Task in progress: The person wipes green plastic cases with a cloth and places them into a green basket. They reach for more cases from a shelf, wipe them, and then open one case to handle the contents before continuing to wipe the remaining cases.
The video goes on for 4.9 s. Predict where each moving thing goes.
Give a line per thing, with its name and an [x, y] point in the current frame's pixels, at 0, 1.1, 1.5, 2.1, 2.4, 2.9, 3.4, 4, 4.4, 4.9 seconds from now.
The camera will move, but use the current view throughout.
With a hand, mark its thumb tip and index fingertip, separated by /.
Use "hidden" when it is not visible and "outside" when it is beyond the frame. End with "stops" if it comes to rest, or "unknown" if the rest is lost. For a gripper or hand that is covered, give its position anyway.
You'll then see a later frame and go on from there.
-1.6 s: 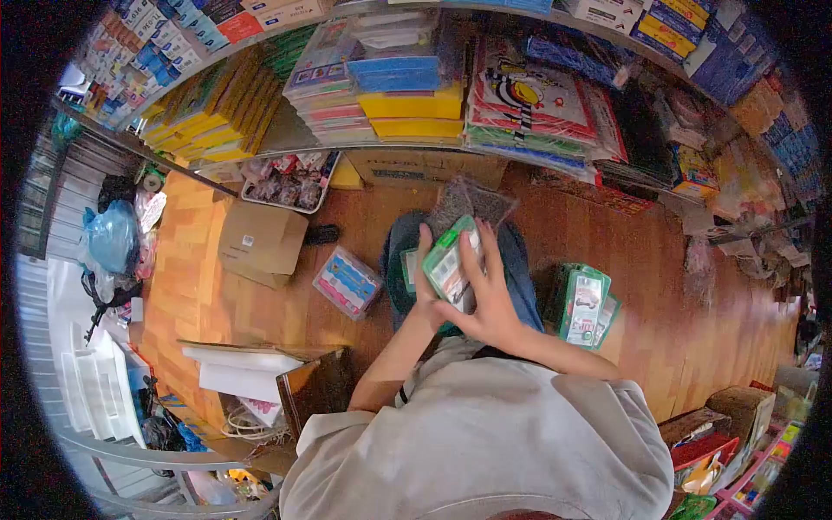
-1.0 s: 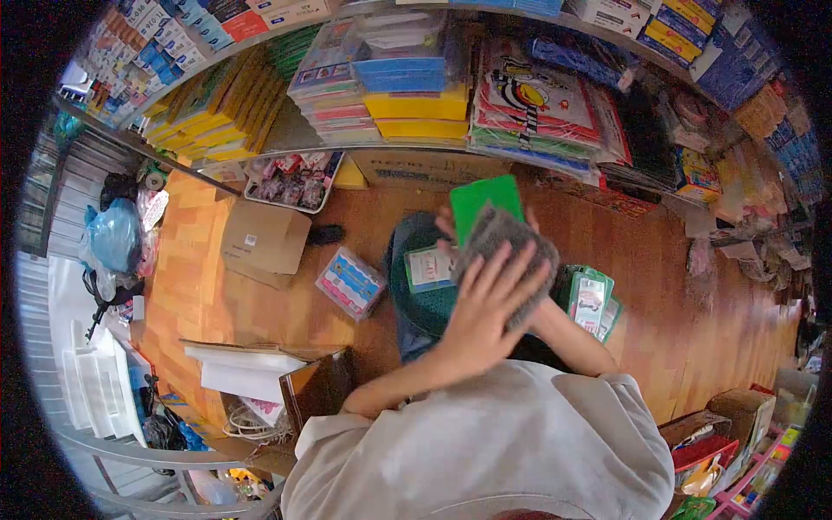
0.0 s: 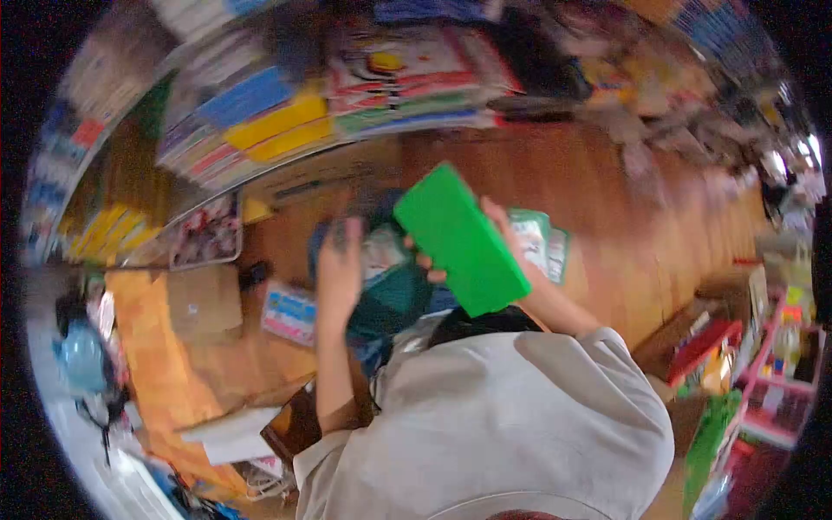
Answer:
gray fuzzy cloth: [346, 237] [348, 268] [359, 276] [290, 279] [393, 253] [381, 250] [415, 264] [398, 259] [332, 256] [354, 250]
green plastic case: [462, 239] [559, 254] stops
green plastic case: [383, 253] [375, 255] [378, 255] [398, 276] [387, 233] [388, 225] [394, 219] [393, 213] [399, 247] [405, 278]
left hand: [357, 221]/[348, 210] [364, 274]/[337, 252] [365, 291]/[339, 248] [298, 262]/[266, 225] [443, 295]/[440, 250] [441, 284]/[426, 235] [464, 295]/[454, 243] [447, 297]/[418, 243] [312, 265]/[318, 225] [414, 275]/[394, 224]
right hand: [483, 194]/[419, 214] [585, 216]/[599, 206] [515, 175]/[515, 156] [404, 242]/[364, 276] [418, 198]/[367, 221] [418, 198]/[376, 207] [426, 187]/[363, 206] [419, 197]/[377, 208] [389, 213]/[383, 215] [402, 207]/[367, 226]

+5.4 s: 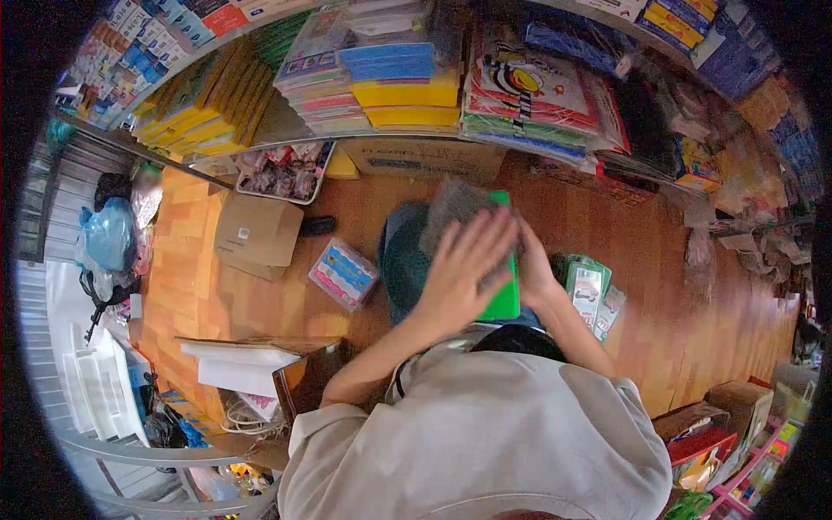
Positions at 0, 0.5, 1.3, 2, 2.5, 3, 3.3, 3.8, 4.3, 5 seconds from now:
gray fuzzy cloth: [463, 226] [467, 228] [497, 268] [418, 233] [445, 248] [461, 255] [500, 266] [469, 269] [492, 233] [496, 223]
green plastic case: [497, 260] [498, 254] [500, 225] [663, 281] [614, 316] [612, 314] hidden hidden hidden hidden
left hand: [511, 280]/[514, 230] [511, 272]/[513, 223] [525, 319]/[539, 267] [379, 233]/[368, 232] [434, 247]/[423, 241] [455, 251]/[460, 244] [490, 248]/[492, 246] [452, 241]/[450, 226] [236, 89]/[216, 85] unknown
right hand: [521, 212]/[480, 216] [519, 211]/[483, 207] [531, 201]/[492, 197] [688, 268]/[660, 255] [609, 299]/[627, 294] [643, 285]/[654, 293] [595, 251]/[612, 220] [477, 256]/[477, 246] [498, 225]/[505, 215] unknown

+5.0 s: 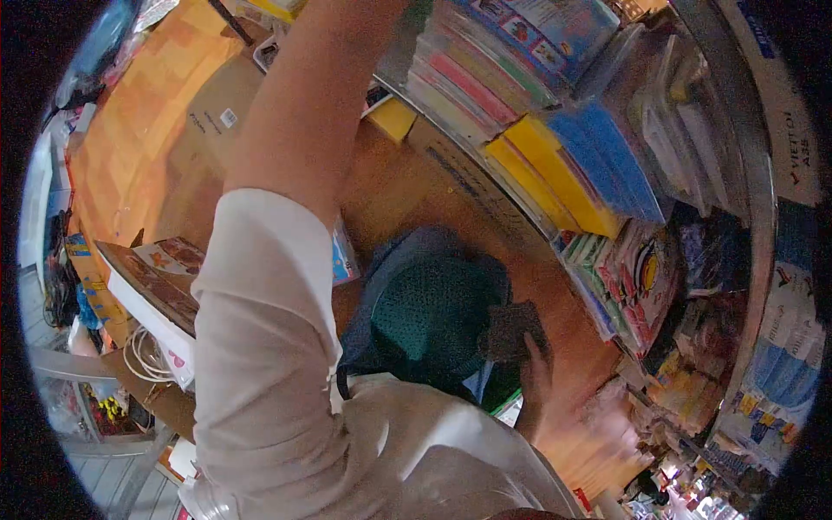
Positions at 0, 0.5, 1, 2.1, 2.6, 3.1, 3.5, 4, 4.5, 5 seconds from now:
gray fuzzy cloth: [511, 338] [516, 330] [514, 326] [515, 323] [517, 322] [515, 321] [517, 323] [518, 340] [522, 364] [535, 384]
stack of green plastic cases: hidden hidden hidden hidden hidden hidden hidden hidden [398, 41] [448, 297]

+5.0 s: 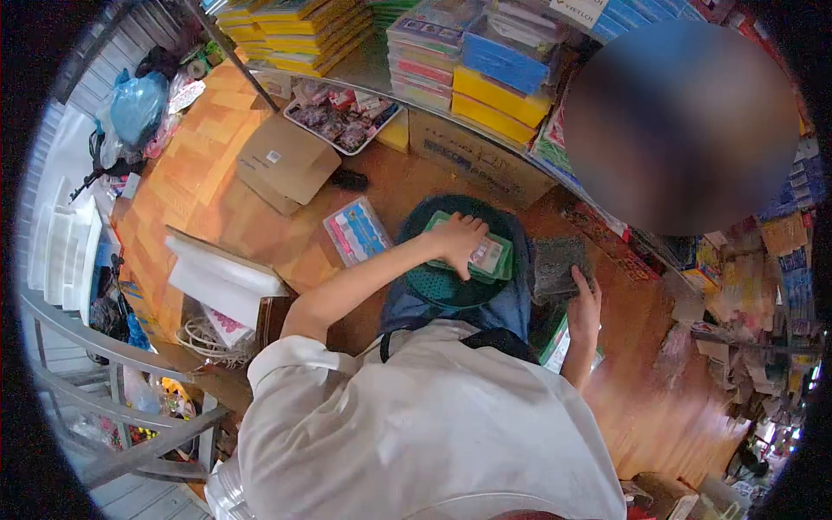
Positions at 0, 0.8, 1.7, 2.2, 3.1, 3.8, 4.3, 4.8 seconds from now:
gray fuzzy cloth: [559, 266] [552, 267] [534, 250] [528, 246] [528, 252] [539, 272] [572, 328] [543, 378]
stack of green plastic cases: [471, 247] [462, 233] [450, 222] stops
stack of green plastic cases: hidden hidden hidden hidden hidden [459, 212] [466, 265] [455, 264]
right hand: [575, 271]/[578, 261] [568, 269]/[570, 261] [551, 242]/[547, 235] [538, 232]/[536, 231] [541, 235]/[538, 232] [553, 257]/[549, 250] [585, 295]/[576, 297] [542, 374]/[543, 365]

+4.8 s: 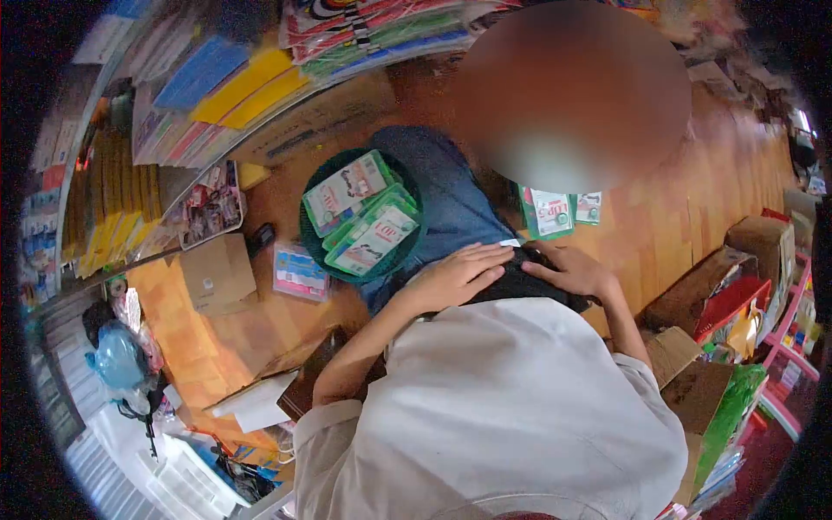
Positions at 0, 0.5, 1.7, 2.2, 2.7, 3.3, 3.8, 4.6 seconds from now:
gray fuzzy cloth: [536, 264] [543, 254] [318, 266] [326, 228] [391, 201] [379, 199] [377, 169] [367, 169]
stack of green plastic cases: [346, 190] [346, 190] [346, 190] [346, 190] [346, 190] [346, 190] [346, 190] [330, 211]
stack of green plastic cases: [368, 231] [368, 231] [368, 231] [368, 231] [368, 231] [368, 231] [368, 231] [353, 239]
green plastic case: [374, 239] [374, 239] [338, 210] [335, 222] [373, 166] [395, 195] [397, 167] [382, 176]
left hand: [500, 275]/[510, 256] [447, 248]/[444, 223] [266, 246]/[321, 180] [297, 250]/[317, 204] [427, 229]/[393, 172] [299, 243]/[279, 222] [310, 276]/[314, 282] [276, 144]/[288, 130]
right hand: [526, 267]/[528, 246] [519, 262]/[523, 239] [373, 305]/[305, 309] [385, 164]/[351, 155] [393, 131]/[346, 150] [387, 193]/[373, 185] [374, 161]/[380, 164] [367, 165]/[376, 171]

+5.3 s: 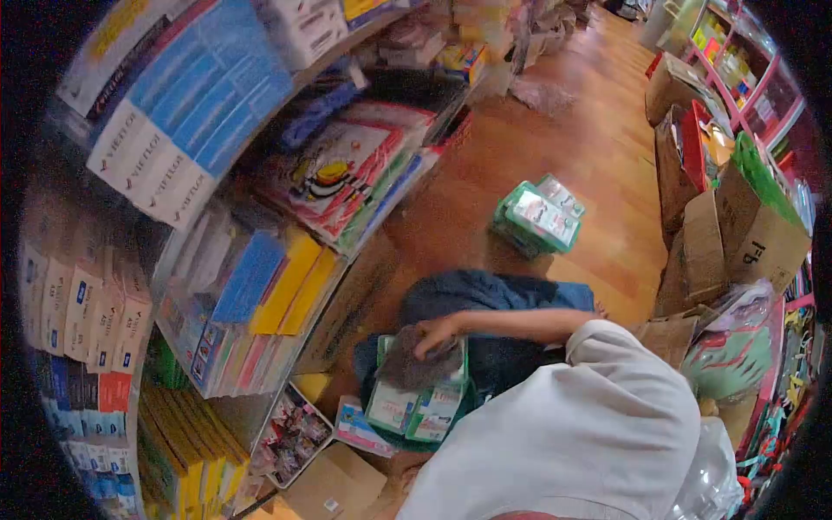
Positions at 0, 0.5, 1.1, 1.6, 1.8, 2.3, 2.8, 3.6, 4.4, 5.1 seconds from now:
gray fuzzy cloth: [416, 357] [426, 351] [490, 332] [550, 337] [570, 297] [564, 253] [529, 233] [479, 295] [501, 331] [491, 373]
stack of green plastic cases: [391, 396] [390, 391] [383, 402] [379, 384] [411, 364] [449, 340] [460, 288] [421, 323] [454, 359] [468, 341]
stack of green plastic cases: [435, 409] [439, 410] [455, 472] [464, 471] [495, 446] [536, 408] [524, 329] [455, 364] [484, 386] [525, 413]
green plastic case: [426, 360] [437, 352] [504, 347] [538, 374] [568, 331] [565, 281] [534, 243] [487, 302] [506, 334] [501, 379]
round dark green basket: [419, 393] [426, 392] [433, 435] [451, 430] [479, 406] [508, 376] [498, 308] [450, 339] [477, 369] [490, 385]
left hand: [335, 351]/[349, 336] [370, 428]/[384, 405] [337, 480]/[345, 442] [350, 474]/[356, 441] [366, 465]/[370, 433] [388, 452]/[394, 413] [436, 354]/[416, 344] [381, 362]/[377, 357] [429, 398]/[414, 389] [499, 382]/[463, 377]
right hand: [413, 359]/[417, 363] [426, 348]/[424, 347] [495, 323]/[475, 329] [557, 341]/[519, 335] [593, 323]/[559, 300] [573, 251]/[544, 263] [535, 223]/[515, 234] [490, 286]/[484, 290] [508, 328]/[501, 323] [510, 374]/[486, 361]

